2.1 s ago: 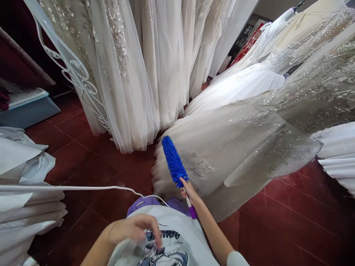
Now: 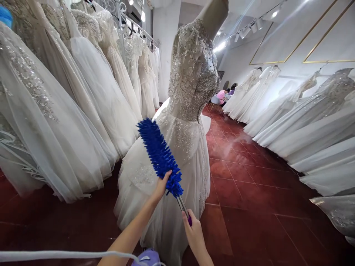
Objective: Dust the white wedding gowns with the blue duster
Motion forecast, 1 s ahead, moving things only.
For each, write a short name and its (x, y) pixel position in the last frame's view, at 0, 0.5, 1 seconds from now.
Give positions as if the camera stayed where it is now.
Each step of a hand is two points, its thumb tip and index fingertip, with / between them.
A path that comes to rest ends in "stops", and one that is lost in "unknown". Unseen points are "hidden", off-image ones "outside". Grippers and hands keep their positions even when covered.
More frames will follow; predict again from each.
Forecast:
blue duster with purple handle: (165, 167) (149, 192) (150, 150)
right hand: (182, 213)/(183, 221) (171, 216)/(175, 221) (170, 190)/(172, 195)

